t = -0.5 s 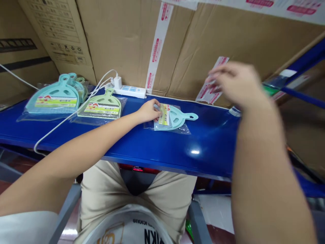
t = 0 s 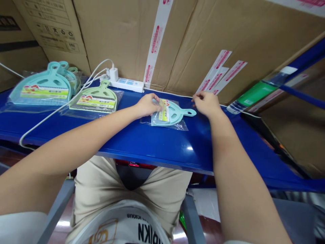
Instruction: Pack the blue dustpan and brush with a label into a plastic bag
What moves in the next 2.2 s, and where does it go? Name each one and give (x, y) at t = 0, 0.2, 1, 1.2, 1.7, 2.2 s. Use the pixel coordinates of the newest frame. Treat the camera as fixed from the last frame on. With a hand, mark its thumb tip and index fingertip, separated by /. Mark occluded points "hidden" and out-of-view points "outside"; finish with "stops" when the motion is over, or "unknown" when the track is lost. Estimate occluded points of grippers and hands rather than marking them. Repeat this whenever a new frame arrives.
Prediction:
small blue dustpan and brush in clear plastic bag: (169, 114) (168, 113) (168, 113) (169, 112) (176, 113) (177, 116)
yellow-green paper label: (164, 111) (163, 110) (164, 111) (165, 110) (174, 110) (177, 114)
left hand: (161, 109)/(160, 103) (158, 111)/(160, 103) (149, 109)/(157, 104) (148, 110)/(155, 106) (154, 116)/(158, 113) (153, 101)/(154, 100)
right hand: (193, 99)/(189, 101) (188, 103)/(187, 109) (184, 112)/(185, 112) (186, 110)/(186, 109) (194, 106)/(197, 101) (184, 106)/(182, 103)

